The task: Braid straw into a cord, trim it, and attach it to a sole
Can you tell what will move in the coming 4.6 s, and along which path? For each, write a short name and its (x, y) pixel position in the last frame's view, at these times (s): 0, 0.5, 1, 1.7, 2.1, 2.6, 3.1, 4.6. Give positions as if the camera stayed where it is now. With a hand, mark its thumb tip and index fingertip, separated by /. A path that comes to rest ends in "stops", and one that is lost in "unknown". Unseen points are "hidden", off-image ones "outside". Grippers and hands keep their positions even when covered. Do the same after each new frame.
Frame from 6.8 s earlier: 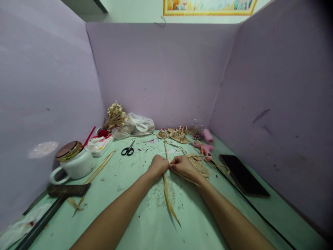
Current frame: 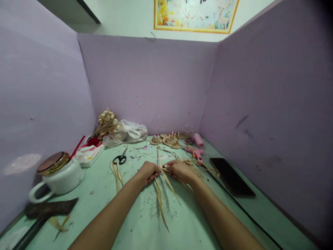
left hand: (161, 170)/(159, 173) (161, 170)/(159, 174) (162, 172)/(160, 175) (160, 170)/(160, 173) (161, 172)/(161, 175) (164, 178)/(164, 178) (167, 173)/(165, 177) (159, 174)/(159, 175)
right hand: (166, 169)/(167, 172) (165, 169)/(165, 172) (166, 172)/(167, 173) (160, 169)/(164, 169) (162, 172)/(164, 172) (165, 174)/(164, 173) (163, 174)/(165, 173) (160, 179)/(160, 180)

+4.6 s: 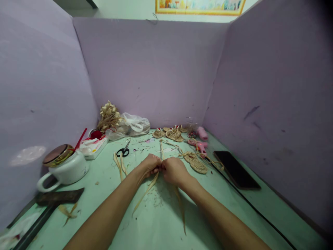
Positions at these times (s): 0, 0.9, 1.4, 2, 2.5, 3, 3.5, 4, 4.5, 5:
long straw strip: (123, 167) (123, 167) (123, 167) (123, 167) (123, 167) (123, 167) (123, 167) (123, 167) (123, 167) (116, 179)
left hand: (162, 166)/(162, 167) (163, 167)/(162, 168) (160, 169)/(160, 171) (161, 164)/(162, 165) (163, 168)/(164, 170) (163, 169)/(160, 169) (162, 167)/(159, 168) (159, 170)/(159, 171) (117, 149)/(115, 151) (129, 156)/(127, 156)
right hand: (163, 171)/(163, 171) (165, 167)/(166, 169) (165, 166)/(166, 166) (166, 168)/(165, 167) (165, 167)/(164, 168) (165, 172)/(165, 173) (167, 161)/(168, 166) (164, 168)/(164, 169) stops

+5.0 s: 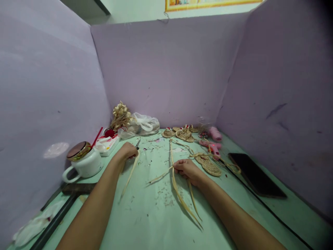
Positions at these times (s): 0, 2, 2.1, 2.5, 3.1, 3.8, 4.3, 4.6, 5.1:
long straw strip: (131, 175) (161, 176) (161, 176) (161, 176) (153, 177) (152, 177) (198, 196) (198, 191) (196, 186)
left hand: (140, 154)/(138, 154) (83, 113)/(88, 115) (82, 111)/(88, 111) (157, 152)/(157, 153) (167, 170)/(169, 170) (167, 169)/(166, 171) (173, 166)/(172, 169) (175, 166)/(173, 168) (177, 166)/(172, 169)

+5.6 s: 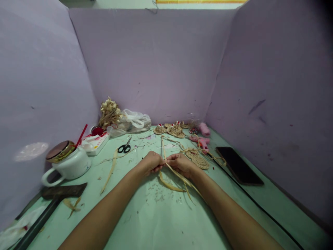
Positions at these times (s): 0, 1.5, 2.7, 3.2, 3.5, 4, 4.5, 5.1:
long straw strip: (185, 181) (182, 195) hidden hidden hidden hidden hidden hidden
left hand: (166, 164)/(163, 166) (163, 164)/(160, 165) (169, 167)/(168, 169) (168, 167)/(167, 168) (164, 168)/(163, 167) (164, 167)/(162, 168) (163, 167)/(160, 168) (162, 170)/(162, 171)
right hand: (165, 163)/(166, 164) (171, 158)/(171, 158) (168, 166)/(168, 164) (166, 166)/(166, 167) (169, 168)/(167, 169) (166, 172)/(164, 175) (167, 164)/(165, 165) (166, 168)/(166, 167)

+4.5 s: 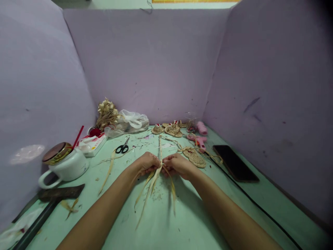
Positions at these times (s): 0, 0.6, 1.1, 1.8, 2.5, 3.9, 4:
right hand: (164, 164)/(162, 165) (164, 167)/(163, 167) (165, 168)/(165, 164) (166, 167)/(166, 164) (167, 172)/(165, 174) (164, 170)/(163, 170) (164, 170)/(163, 170)

